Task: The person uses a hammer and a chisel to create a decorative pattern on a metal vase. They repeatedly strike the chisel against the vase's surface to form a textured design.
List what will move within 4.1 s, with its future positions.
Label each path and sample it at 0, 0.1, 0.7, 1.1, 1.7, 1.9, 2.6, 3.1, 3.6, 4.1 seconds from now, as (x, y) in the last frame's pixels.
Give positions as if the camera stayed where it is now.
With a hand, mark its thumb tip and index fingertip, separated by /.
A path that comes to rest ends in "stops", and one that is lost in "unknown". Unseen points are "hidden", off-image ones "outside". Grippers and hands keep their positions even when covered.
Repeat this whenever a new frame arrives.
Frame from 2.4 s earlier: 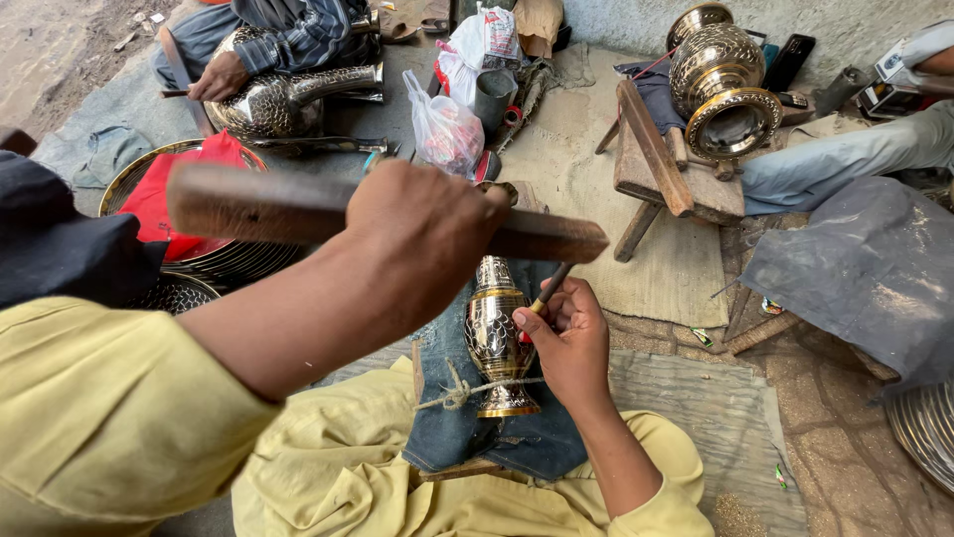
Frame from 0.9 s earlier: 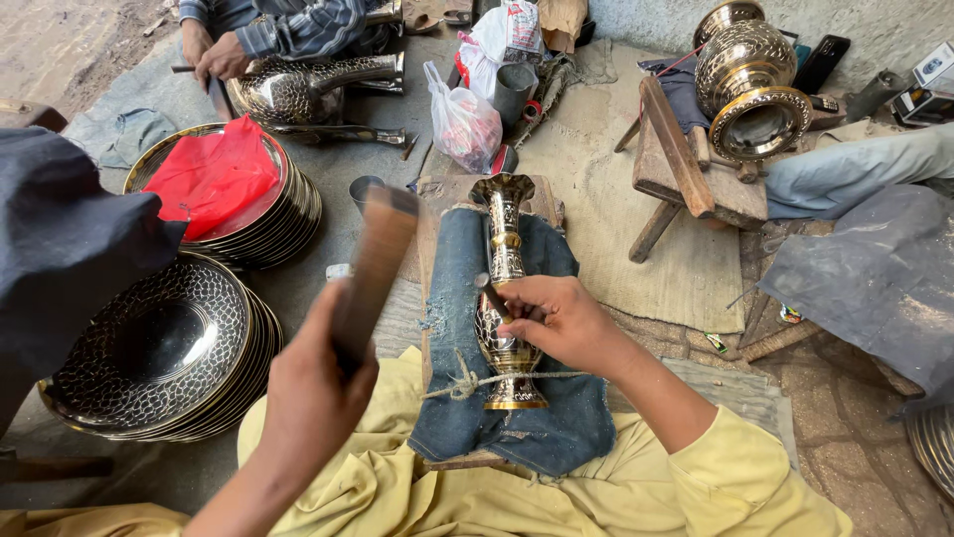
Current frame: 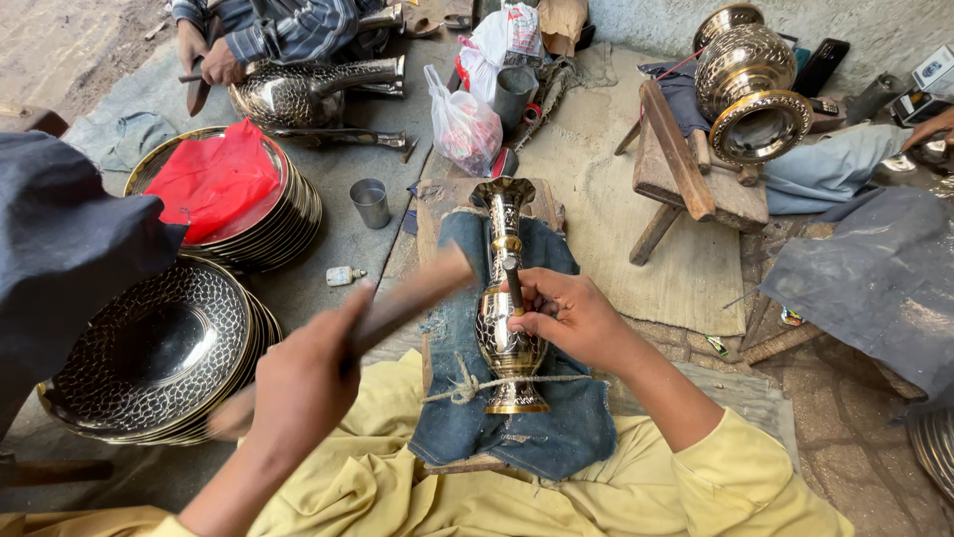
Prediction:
wooden hammer stick: (343, 343) (341, 277) (494, 219) (558, 220) (356, 362) (332, 282) (408, 258) (495, 257) (348, 293) (351, 325)
metal chisel with red tip: (516, 295) (515, 296) (584, 305) (594, 314) (534, 295) (522, 301) (568, 311) (586, 322) (558, 296) (533, 301)
left hand: (351, 348)/(366, 285) (367, 321)/(333, 247) (509, 228)/(540, 205) (620, 232)/(627, 209) (358, 365)/(396, 307) (369, 326)/(334, 264) (471, 268)/(505, 226) (537, 275)/(549, 246) (397, 287)/(408, 273) (353, 331)/(391, 259)
right hand: (511, 322)/(502, 290) (512, 324)/(503, 293) (549, 314)/(575, 303) (554, 320)/(583, 315) (527, 326)/(519, 289) (518, 328)/(511, 296) (541, 319)/(566, 305) (548, 323)/(580, 321) (532, 319)/(548, 298) (516, 325)/(522, 303)

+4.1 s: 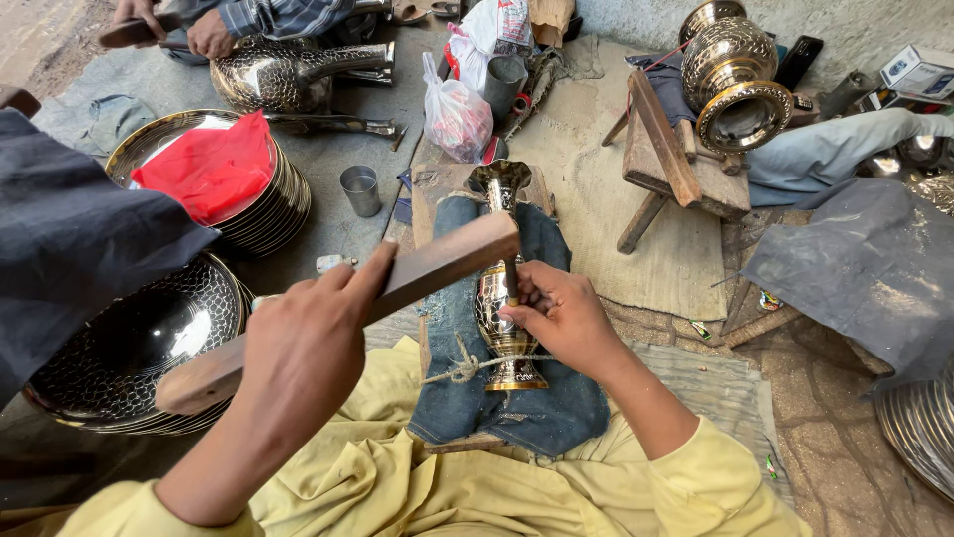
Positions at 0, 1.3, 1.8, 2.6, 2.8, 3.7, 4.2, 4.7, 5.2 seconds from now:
wooden hammer stick: (340, 310) (440, 245) (404, 273) (358, 328) (374, 282) (436, 252) (418, 288) (400, 335) (343, 371)
metal chisel with red tip: (520, 289) (550, 300) (544, 297) (530, 284) (531, 289) (552, 307) (541, 311) (566, 287) (501, 294)
left hand: (341, 317)/(381, 245) (414, 265)/(472, 183) (394, 305)/(411, 207) (360, 334)/(390, 273) (374, 291)/(403, 216) (418, 277)/(450, 188) (412, 298)/(463, 229) (448, 375)/(428, 316) (343, 385)/(375, 306)
right hand: (504, 313)/(510, 292) (520, 308)/(543, 300) (520, 311)/(540, 292) (517, 311)/(522, 277) (517, 309)/(524, 281) (527, 315)/(546, 305) (527, 317)/(543, 306) (544, 314)/(553, 277) (506, 320)/(492, 292)

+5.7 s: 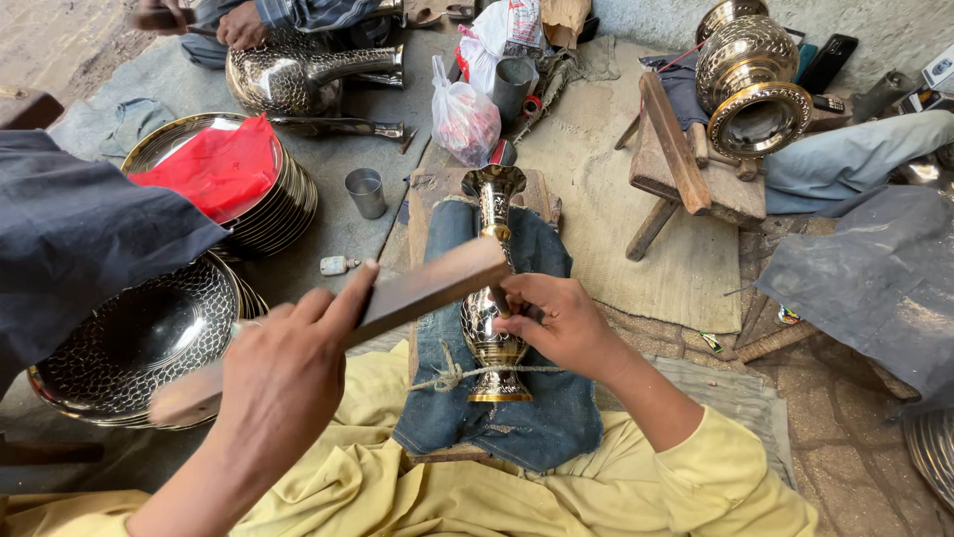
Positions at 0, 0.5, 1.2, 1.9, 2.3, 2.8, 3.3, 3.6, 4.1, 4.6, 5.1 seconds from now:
wooden hammer stick: (335, 330) (392, 291) (319, 329) (368, 341) (381, 342) (373, 269) (486, 153) (498, 161) (521, 143) (578, 148) (467, 148)
metal chisel with red tip: (501, 301) (531, 302) (535, 300) (512, 308) (582, 260) (550, 259) (562, 266) (578, 272) (585, 279) (585, 280) (564, 266)
left hand: (328, 340)/(364, 263) (374, 309)/(427, 218) (353, 322)/(390, 263) (359, 361)/(379, 287) (415, 388)/(401, 339) (371, 271)/(411, 245) (476, 168)/(500, 153) (525, 185)/(539, 179) (553, 177)/(560, 172) (560, 161)/(603, 126) (483, 158)/(507, 146)
right hand: (496, 326)/(499, 293) (514, 324)/(523, 301) (518, 325)/(526, 297) (508, 335)/(507, 309) (562, 277)/(570, 255) (527, 284)/(541, 250) (536, 287)/(554, 262) (546, 286)/(572, 268) (548, 287)/(579, 285) (550, 283)/(581, 285) (533, 286)/(558, 274)

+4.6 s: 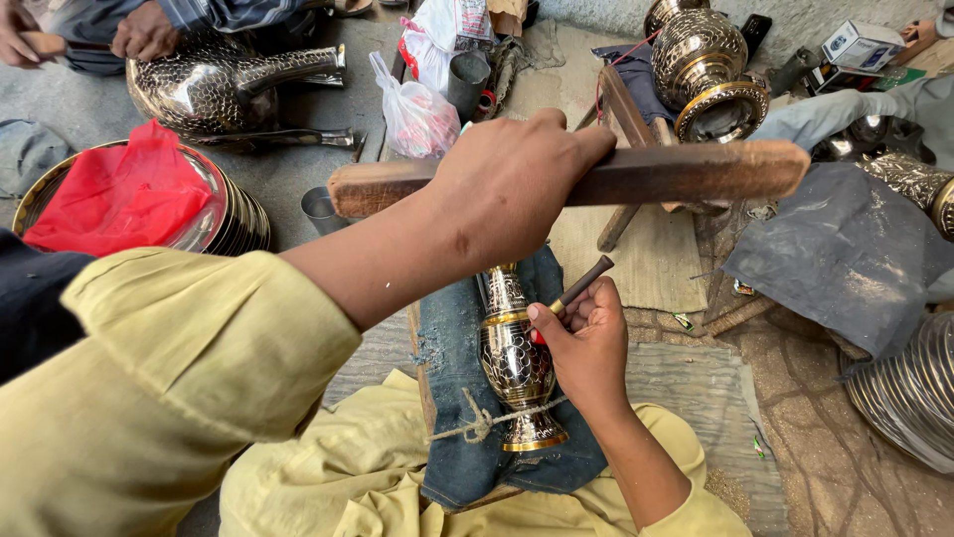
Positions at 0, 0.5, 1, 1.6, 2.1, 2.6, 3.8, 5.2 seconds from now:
wooden hammer stick: (563, 178) (438, 182) (337, 266) (335, 371) (345, 355) (339, 249) (287, 320) (286, 320)
metal chisel with red tip: (569, 297) (546, 284) (503, 286) (500, 277) (514, 278) (496, 281) (506, 279) (523, 278)
left hand: (545, 192)/(588, 154) (458, 193)/(481, 175) (342, 294)/(359, 221) (370, 403)/(341, 354) (344, 371)/(361, 302) (353, 283)/(373, 213) (315, 320)/(355, 257) (325, 317)/(367, 284)
right hand: (534, 304)/(566, 302) (517, 309)/(541, 293) (489, 316)/(483, 289) (498, 302)/(486, 278) (502, 310)/(499, 265) (494, 318)/(486, 285) (504, 317)/(492, 275) (512, 311)/(511, 272)

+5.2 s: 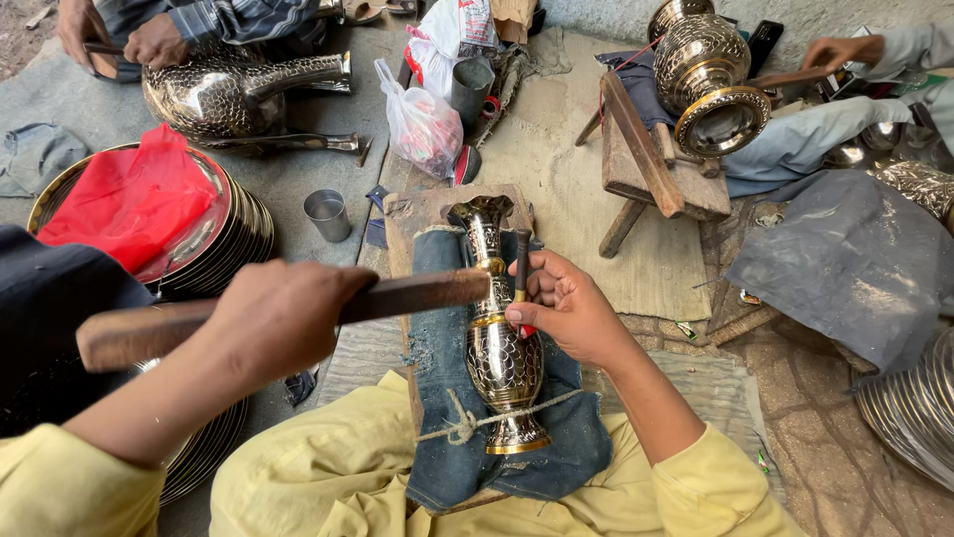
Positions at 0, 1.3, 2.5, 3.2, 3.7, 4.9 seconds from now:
wooden hammer stick: (291, 313) (475, 177) (341, 293) (324, 338) (360, 272) (433, 187)
metal chisel with red tip: (522, 280) (577, 311) (498, 298) (520, 286) (516, 295) (539, 287)
left hand: (328, 312)/(370, 282) (538, 226)/(543, 216) (344, 312)/(364, 242) (332, 337)/(370, 292) (365, 294)/(383, 223) (418, 205)/(450, 195)
right hand: (510, 313)/(510, 275) (543, 317)/(575, 309) (497, 329)/(485, 299) (507, 319)/(506, 277) (509, 332)/(505, 298) (518, 316)/(529, 282)

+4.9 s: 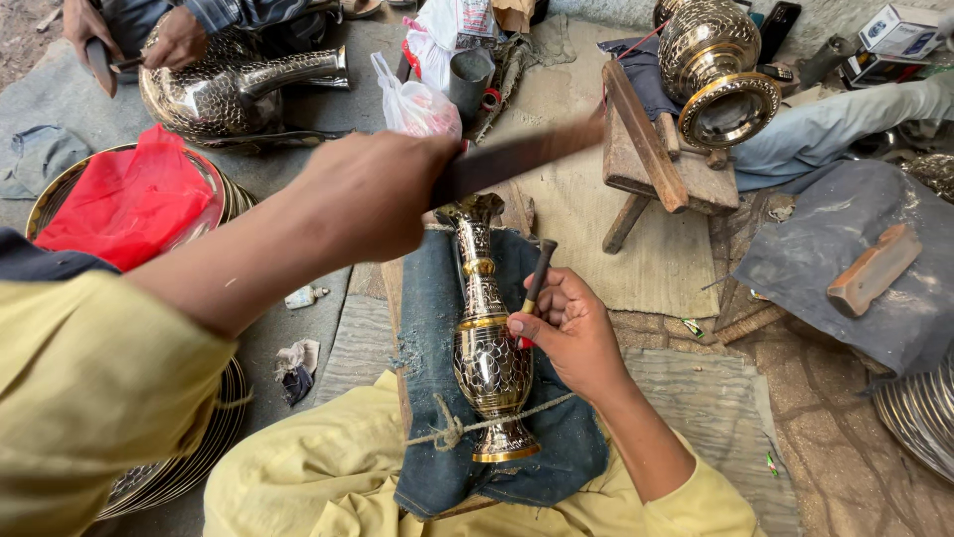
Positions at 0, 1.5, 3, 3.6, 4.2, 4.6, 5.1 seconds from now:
wooden hammer stick: (417, 188) (381, 225) (352, 264) (354, 332) (544, 255) (574, 245) (493, 233)
metal chisel with red tip: (535, 288) (555, 306) (523, 303) (546, 314) (576, 346) (582, 341) (590, 333)
left hand: (401, 207)/(436, 195) (438, 228)/(459, 221) (379, 262)/(417, 219) (347, 344)/(374, 291) (563, 303)/(574, 280) (632, 334)/(620, 315) (534, 322)/(557, 282)
right hand: (513, 318)/(524, 283) (526, 329)/(544, 307) (506, 335)/(512, 305) (519, 338)/(532, 307) (535, 341)/(572, 334) (542, 350)/(584, 322) (542, 344)/(564, 319)

